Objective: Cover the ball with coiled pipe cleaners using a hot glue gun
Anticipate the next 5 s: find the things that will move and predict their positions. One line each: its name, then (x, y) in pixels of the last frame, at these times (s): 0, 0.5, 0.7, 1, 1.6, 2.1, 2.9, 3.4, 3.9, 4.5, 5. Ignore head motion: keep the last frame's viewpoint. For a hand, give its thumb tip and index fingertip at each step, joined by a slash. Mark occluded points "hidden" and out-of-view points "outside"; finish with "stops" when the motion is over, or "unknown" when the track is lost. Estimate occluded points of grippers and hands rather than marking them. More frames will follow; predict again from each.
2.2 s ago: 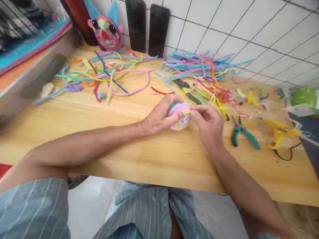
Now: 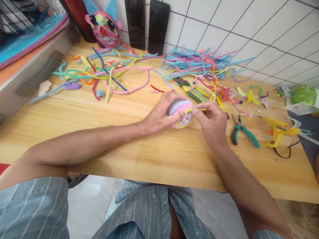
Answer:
ball wrapped in pastel pipe cleaners: (181, 114) (180, 114) (180, 114) (180, 115) (178, 113) (177, 113) (180, 115) (180, 112) (179, 111) (176, 107) (176, 105)
yellow hot glue gun: (279, 129) (279, 129) (279, 129) (279, 129) (279, 129) (279, 129) (279, 129) (279, 129) (280, 127) (217, 133) (200, 133)
yellow pipe cleaner: (197, 110) (197, 111) (197, 110) (197, 111) (200, 100) (197, 98) (196, 108) (202, 96) (201, 94) (194, 84) (192, 81)
left hand: (183, 115)/(185, 101) (186, 113)/(183, 102) (186, 113)/(183, 102) (185, 114)/(186, 102) (180, 111)/(180, 99) (179, 111)/(179, 98) (182, 116)/(185, 102) (181, 110)/(179, 98) (181, 109)/(178, 98) (177, 103)/(175, 92) (178, 100)/(174, 91)
right hand: (191, 110)/(192, 110) (189, 111)/(191, 112) (189, 111)/(191, 110) (190, 111)/(191, 110) (203, 112)/(222, 90) (256, 146)/(258, 145) (195, 120)/(195, 109) (272, 135)/(265, 147) (262, 115)/(275, 126) (204, 129)/(207, 129) (201, 131)/(194, 126)

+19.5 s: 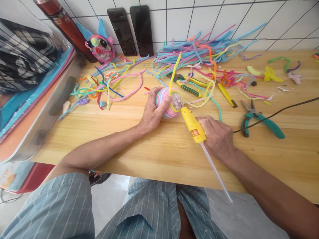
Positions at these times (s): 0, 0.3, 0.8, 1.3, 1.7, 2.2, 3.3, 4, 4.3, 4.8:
yellow hot glue gun: (193, 125) (192, 124) (193, 127) (192, 125) (194, 125) (201, 127) (199, 130) (196, 128) (194, 128) (193, 128)
yellow pipe cleaner: (174, 72) (173, 71) (173, 72) (174, 72) (174, 73) (179, 73) (181, 74) (177, 73) stops
left hand: (169, 98)/(165, 90) (169, 98)/(164, 90) (169, 98)/(164, 90) (171, 98)/(165, 90) (171, 100)/(165, 90) (174, 104)/(168, 91) (176, 105)/(169, 92) (173, 101)/(166, 91) stops

